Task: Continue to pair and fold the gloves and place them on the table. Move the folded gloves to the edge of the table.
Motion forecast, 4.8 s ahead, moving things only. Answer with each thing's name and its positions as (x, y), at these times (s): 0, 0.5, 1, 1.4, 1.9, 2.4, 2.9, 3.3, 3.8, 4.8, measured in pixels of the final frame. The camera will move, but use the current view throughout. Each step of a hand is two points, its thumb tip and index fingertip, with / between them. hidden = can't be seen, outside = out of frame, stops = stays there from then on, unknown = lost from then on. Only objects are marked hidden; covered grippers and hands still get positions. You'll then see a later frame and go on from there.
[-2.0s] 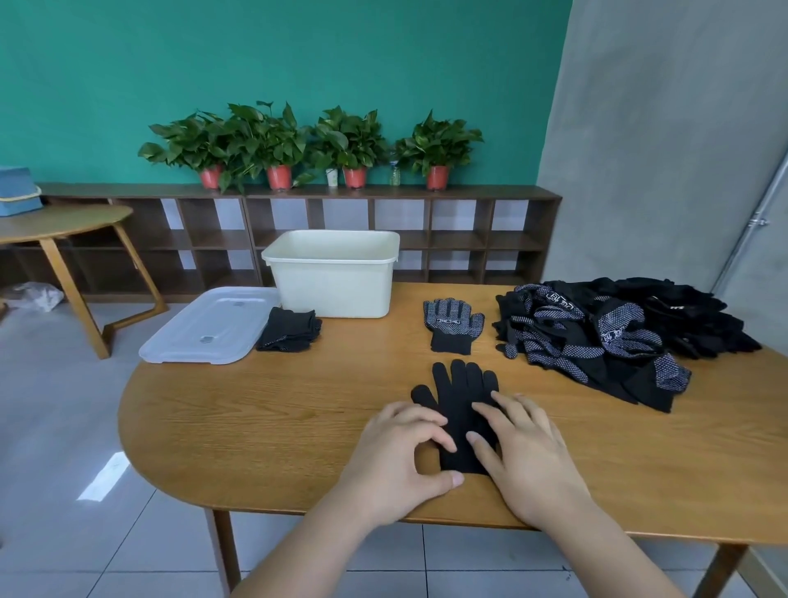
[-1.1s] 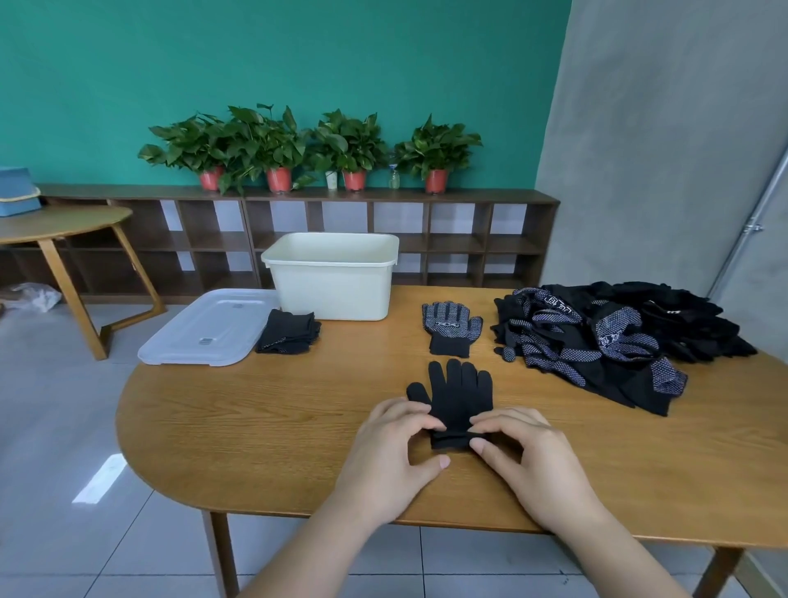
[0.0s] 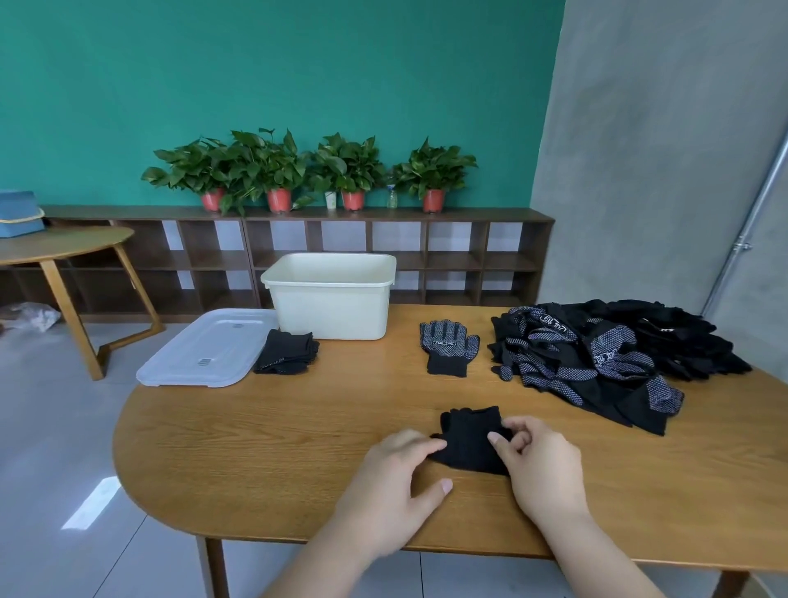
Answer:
pair of black gloves: (472, 440) (462, 434) (458, 432) (408, 431) (318, 413) (320, 409) (308, 410) (297, 339) (289, 340) (286, 342)
left hand: (451, 475)/(447, 431) (468, 502)/(459, 440) (460, 480)/(461, 444) (390, 434)/(394, 423) (295, 419)/(298, 408) (304, 415)/(306, 387) (290, 396)/(296, 380) (276, 331)/(285, 315) (265, 348)/(265, 331) (394, 405)/(382, 371)
right hand: (492, 432)/(503, 422) (478, 435)/(484, 402) (482, 438)/(476, 426) (431, 460)/(425, 431) (333, 437)/(334, 410) (339, 428)/(335, 399) (348, 417)/(345, 392) (346, 420)/(347, 395) (342, 420)/(344, 398) (426, 406)/(432, 383)

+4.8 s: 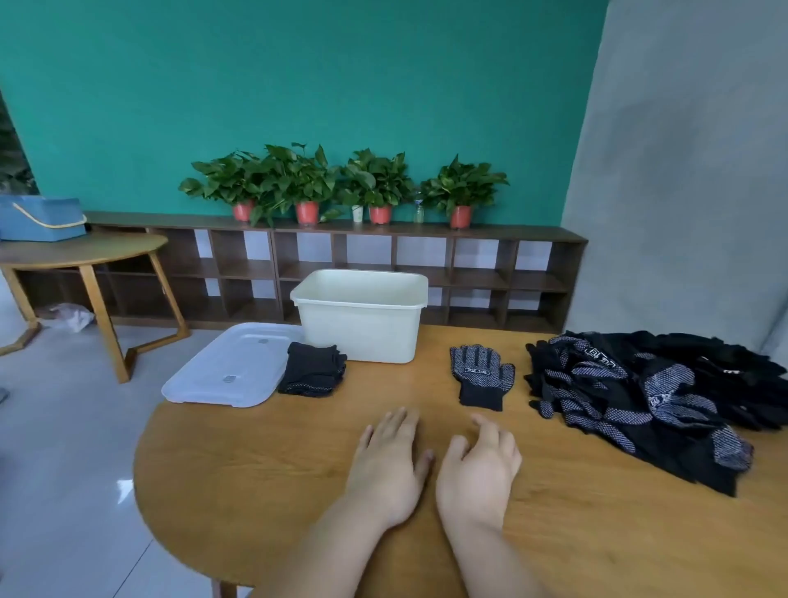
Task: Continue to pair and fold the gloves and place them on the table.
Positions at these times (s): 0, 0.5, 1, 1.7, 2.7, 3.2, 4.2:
black dotted glove: hidden (594, 402) (608, 410) (564, 443) (542, 445) (535, 458) (535, 464)
left hand: (428, 442)/(415, 402) (450, 457)/(444, 421) (453, 463)/(448, 430) (449, 461)/(445, 435) stops
right hand: (464, 445)/(470, 419) (547, 444)/(562, 418) (579, 450)/(588, 432) (557, 470)/(560, 447) (588, 473)/(594, 441) (574, 499)/(553, 479) (512, 509)/(523, 501)

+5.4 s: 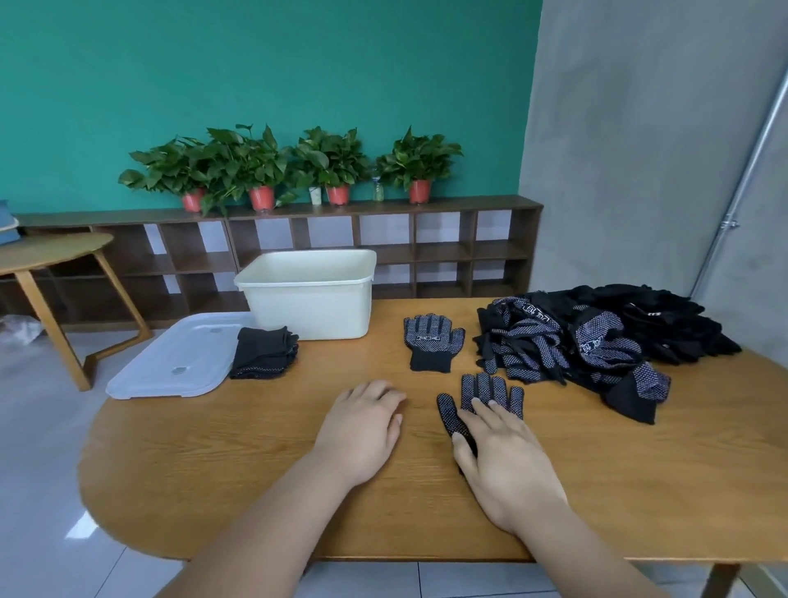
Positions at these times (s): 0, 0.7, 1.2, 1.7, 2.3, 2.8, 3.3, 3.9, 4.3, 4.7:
black dotted glove: (483, 407) (484, 404) (485, 406) (478, 411) (456, 420) (450, 423) (454, 420) (457, 423) (459, 429) (484, 420)
black dotted glove: (432, 342) (434, 334) (401, 401) (358, 422) (349, 427) (347, 425) (353, 423) (403, 434) (422, 439) (430, 414)
left hand: (398, 408)/(404, 387) (430, 370)/(435, 341) (383, 445)/(394, 446) (400, 478)/(390, 427) (402, 474)/(391, 426) (386, 466)/(384, 437) (378, 447)/(377, 452) (408, 436)/(401, 413) (402, 433)/(389, 401) (410, 442)/(400, 411)
right hand: (458, 429)/(459, 404) (466, 431)/(464, 421) (471, 429)/(467, 417) (444, 440)/(449, 403) (431, 458)/(425, 426) (446, 459)/(445, 452) (454, 451)/(460, 455) (442, 471)/(448, 462) (465, 427)/(465, 423) (490, 339)/(479, 336)

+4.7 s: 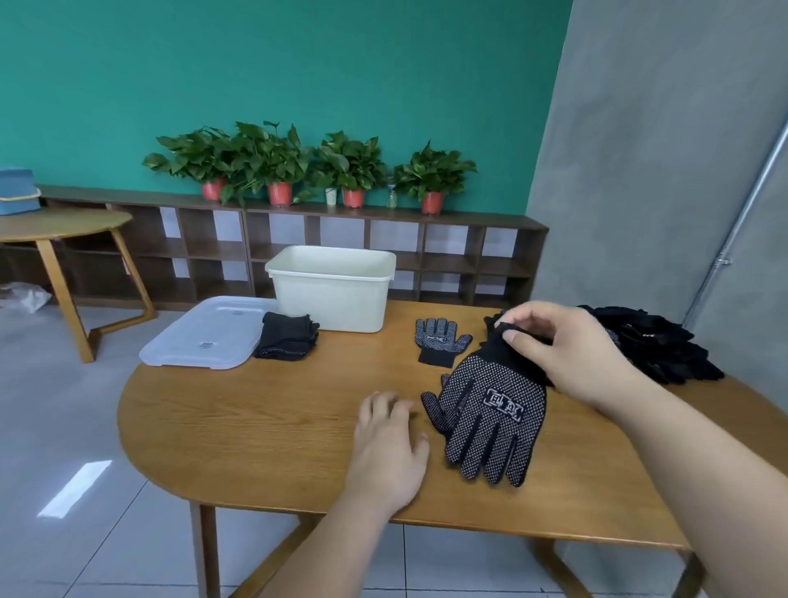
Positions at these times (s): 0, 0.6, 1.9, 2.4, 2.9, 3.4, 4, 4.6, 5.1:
black dotted glove: (499, 404) (463, 406) (458, 412) (448, 409) (451, 416) (459, 416) (464, 415) (476, 425) (479, 419)
black dotted glove: (443, 402) (440, 421) hidden hidden hidden hidden hidden hidden hidden
left hand: (424, 425)/(416, 398) (452, 447)/(429, 409) (456, 443)/(451, 417) (461, 455)/(449, 417) (451, 440)/(434, 404) (461, 463)/(450, 443) (462, 462)/(451, 430) (444, 435)/(441, 411) (451, 444)/(452, 406)
right hand: (508, 336)/(501, 332) (476, 458)/(460, 446) (478, 415)/(464, 392) (435, 399)/(443, 371) (469, 418)/(464, 408) (482, 449)/(479, 437) (483, 455)/(484, 451) (492, 437)/(490, 433) (498, 422)/(505, 417)

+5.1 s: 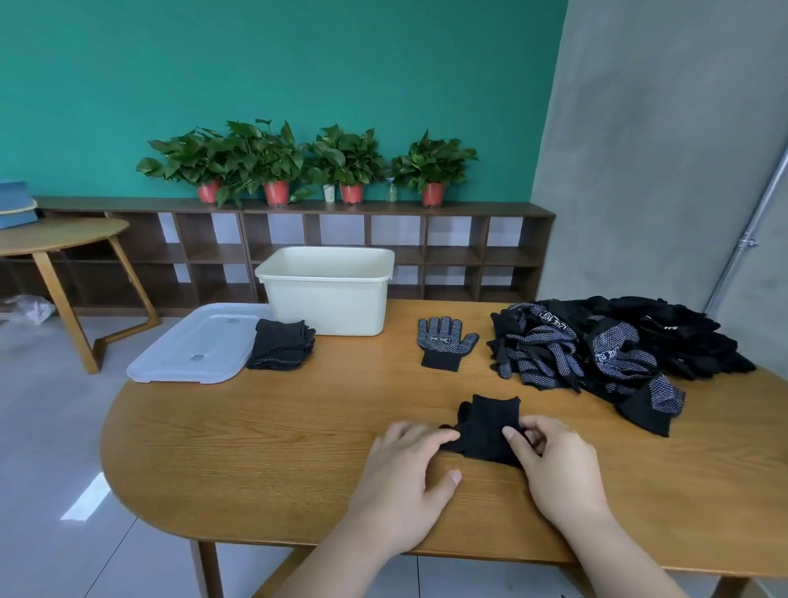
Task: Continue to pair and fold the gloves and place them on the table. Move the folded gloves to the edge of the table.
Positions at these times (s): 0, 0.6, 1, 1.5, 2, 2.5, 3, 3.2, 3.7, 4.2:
black dotted glove: (488, 430) (476, 426) (460, 431) (401, 401) (349, 362) (343, 353) stops
black dotted glove: (445, 343) (445, 343) (445, 343) (445, 343) (445, 343) (445, 343) (445, 343) (445, 343) (445, 344) (442, 378)
left hand: (457, 462)/(457, 419) (476, 480)/(475, 438) (466, 471)/(470, 438) (422, 446)/(405, 406) (382, 392)/(358, 365) (381, 386)/(364, 358) (390, 392)/(394, 362) (438, 391)/(434, 357) (467, 396)/(447, 363) (472, 432)/(449, 401)
right hand: (508, 432)/(516, 426) (495, 432)/(492, 403) (484, 444)/(478, 428) (484, 440)/(480, 425) (480, 442)/(477, 424) (476, 442)/(476, 422) (476, 443)/(477, 424) (477, 443)/(476, 425) (482, 441)/(480, 423) (479, 446)/(482, 428)

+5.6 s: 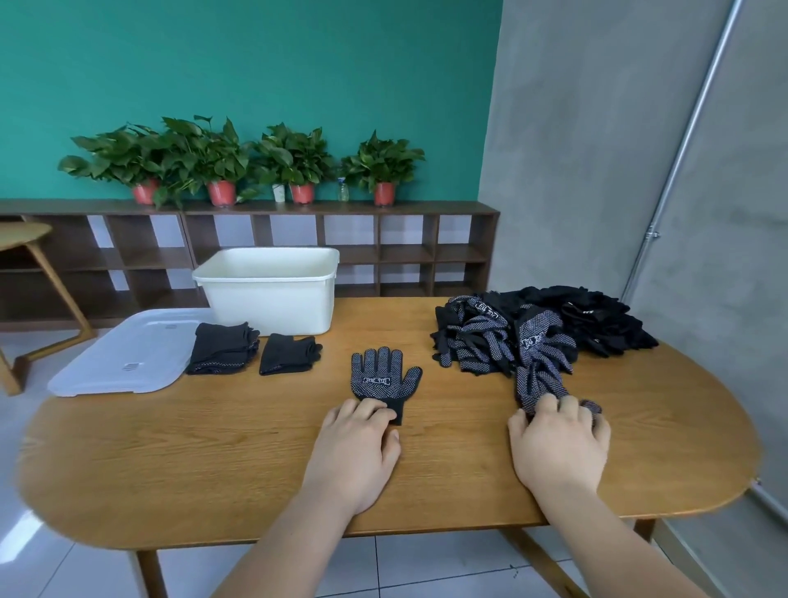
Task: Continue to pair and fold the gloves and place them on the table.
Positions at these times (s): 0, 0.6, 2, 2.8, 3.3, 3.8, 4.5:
black dotted glove: (382, 382) (378, 375) (369, 376) (355, 383) (345, 395) stops
black dotted glove: (479, 312) (479, 312) (461, 320) (438, 407) (431, 360) (396, 346) (396, 346)
black dotted glove: (549, 392) (535, 402) (535, 402) (535, 402) (535, 402) (535, 402) (541, 407)
left hand: (394, 425)/(396, 407) (396, 423)/(392, 397) (390, 418)/(388, 402) (386, 421)/(383, 416) (380, 417)/(374, 423) stops
right hand: (523, 415)/(543, 419) (476, 353)/(487, 329) (452, 288)/(454, 298) (446, 454)/(433, 427) (444, 304)/(434, 311) (393, 376)/(397, 359) (503, 449)/(514, 427)

